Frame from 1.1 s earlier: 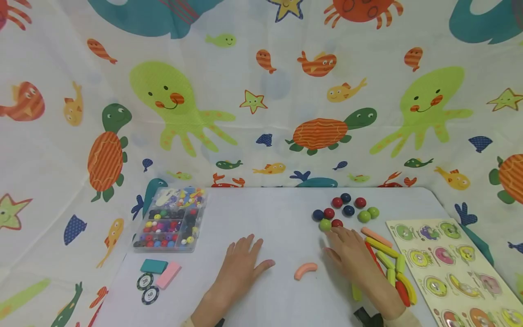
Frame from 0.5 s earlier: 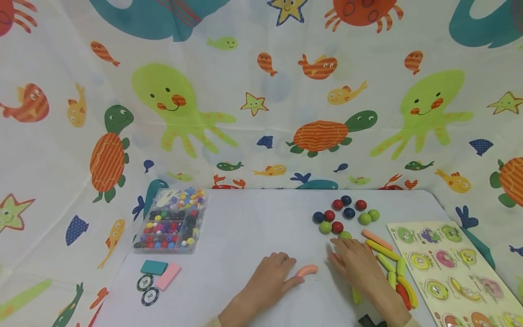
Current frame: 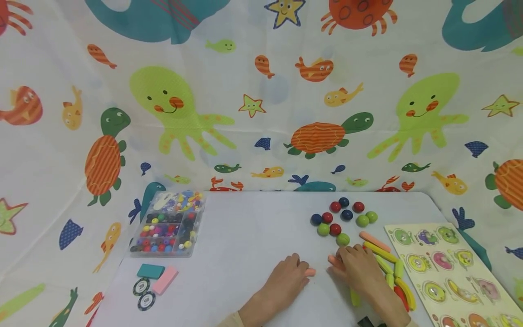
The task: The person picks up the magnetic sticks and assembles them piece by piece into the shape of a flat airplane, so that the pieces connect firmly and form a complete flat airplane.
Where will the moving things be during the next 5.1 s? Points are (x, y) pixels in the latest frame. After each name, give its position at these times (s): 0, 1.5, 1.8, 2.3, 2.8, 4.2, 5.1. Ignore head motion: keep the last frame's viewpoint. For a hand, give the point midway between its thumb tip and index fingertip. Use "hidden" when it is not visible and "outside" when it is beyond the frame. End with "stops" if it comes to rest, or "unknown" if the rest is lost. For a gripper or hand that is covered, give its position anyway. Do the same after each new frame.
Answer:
pink curved magnetic stick: (309, 272) (252, 285) (255, 286) (253, 291) (249, 287) (244, 283) (244, 281)
pink curved magnetic stick: (333, 260) (261, 264) (260, 265) (260, 264) (258, 259) (250, 254) (249, 253)
short light green magnetic stick: (355, 297) (355, 297) (355, 297) (355, 297) hidden (349, 294) (278, 254)
left hand: (303, 277) (252, 277) (252, 279) (253, 271) (247, 268) (239, 264) (240, 263)
right hand: (330, 266) (264, 264) (261, 267) (261, 267) (295, 247) (343, 296) (276, 258)

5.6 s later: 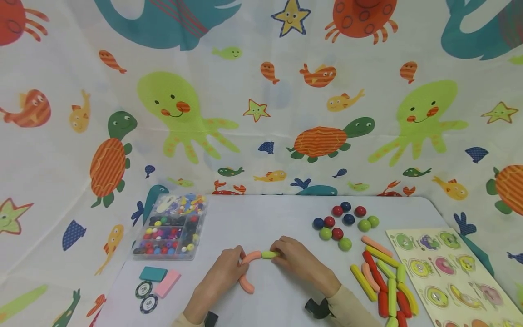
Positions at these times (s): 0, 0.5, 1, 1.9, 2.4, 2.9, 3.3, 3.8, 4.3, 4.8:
short red magnetic stick: (369, 260) (369, 260) (369, 260) (369, 260) (369, 260) (369, 260) (369, 260) (363, 260) (363, 251) (318, 257)
left hand: (243, 267) (243, 266) (251, 284) (249, 286) (249, 285) (250, 285) (250, 286) (249, 287) (250, 286) (249, 282)
right hand: (267, 259) (266, 259) (284, 259) (369, 255) (371, 259) (371, 260) (364, 259) (361, 266) (359, 257) (315, 263)

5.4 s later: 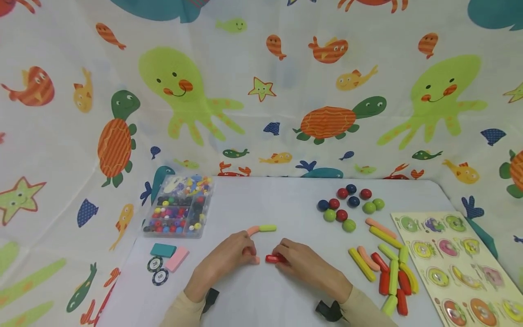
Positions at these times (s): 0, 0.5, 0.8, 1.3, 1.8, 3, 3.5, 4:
short red magnetic stick: (274, 259) (268, 262) (267, 264) stops
green magnetic ball: (349, 225) (349, 225) (349, 225) (349, 225) (349, 225) (349, 227) (328, 232) (290, 233)
left hand: (252, 261) (251, 261) (251, 264) (246, 242) (245, 243) (244, 243) stops
right hand: (270, 264) (265, 267) (264, 268) (263, 271) (298, 237) (343, 230) (322, 235) (284, 236)

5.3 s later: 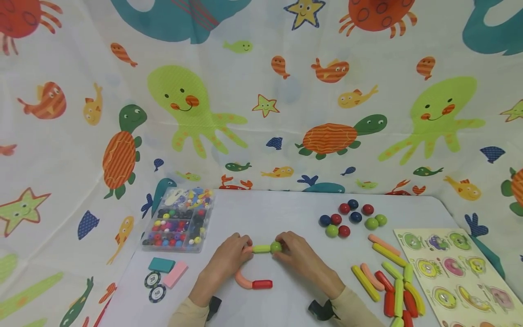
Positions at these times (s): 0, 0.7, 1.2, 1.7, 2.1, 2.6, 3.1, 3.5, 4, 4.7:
pink curved magnetic stick: (248, 249) (247, 250) (245, 250) (243, 251) (243, 251) (243, 251) (243, 251) (243, 251) (239, 253) (235, 253)
short red magnetic stick: (262, 284) (262, 285) (262, 285) (263, 285) (261, 283) (260, 281) (260, 281) (260, 282) (257, 285) (251, 286)
red magnetic ball: (344, 232) (344, 232) (344, 230) (347, 234) (340, 246) (299, 268) (278, 280) (275, 281) (272, 284) (267, 285)
left hand: (247, 254) (246, 254) (256, 275) (257, 292) (255, 290) (254, 288) (253, 287) (253, 288) (249, 291) (244, 292)
right hand: (270, 251) (297, 236) (335, 227) (340, 235) (333, 249) (292, 272) (270, 285) (267, 287) (264, 290) (258, 292)

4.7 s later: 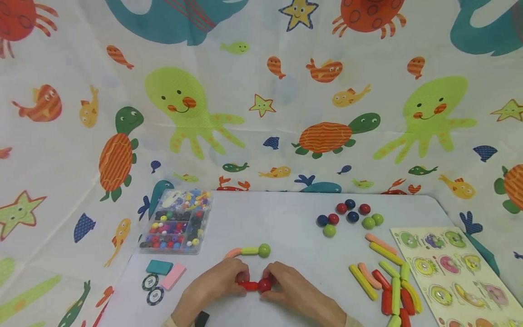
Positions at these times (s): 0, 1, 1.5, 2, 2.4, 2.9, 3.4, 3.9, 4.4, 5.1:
short red magnetic stick: (380, 280) (380, 280) (380, 280) (380, 278) (380, 277) (380, 276) (380, 264) (377, 254) (365, 244) (311, 230)
left hand: (242, 292) (242, 255) stops
right hand: (256, 292) (257, 294) (264, 292) (330, 260) (370, 269) (372, 279) (373, 267) (370, 260) (357, 246) (302, 233)

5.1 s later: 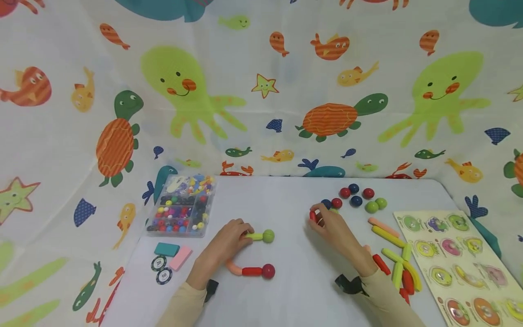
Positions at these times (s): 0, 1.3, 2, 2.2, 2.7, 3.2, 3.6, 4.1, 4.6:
short red magnetic stick: (314, 216) (273, 216) (271, 219) stops
green magnetic ball: (332, 216) (332, 216) (332, 216) (332, 216) (332, 216) (332, 215) (332, 214) (330, 218) (296, 217)
left hand: (248, 241) (249, 238) (249, 241) (249, 241) (249, 242) (248, 243) (253, 242) (270, 242) (271, 244)
right hand: (305, 219) (265, 219) (261, 222) (261, 221) (270, 220) (311, 206) (328, 214) (323, 220) (290, 219)

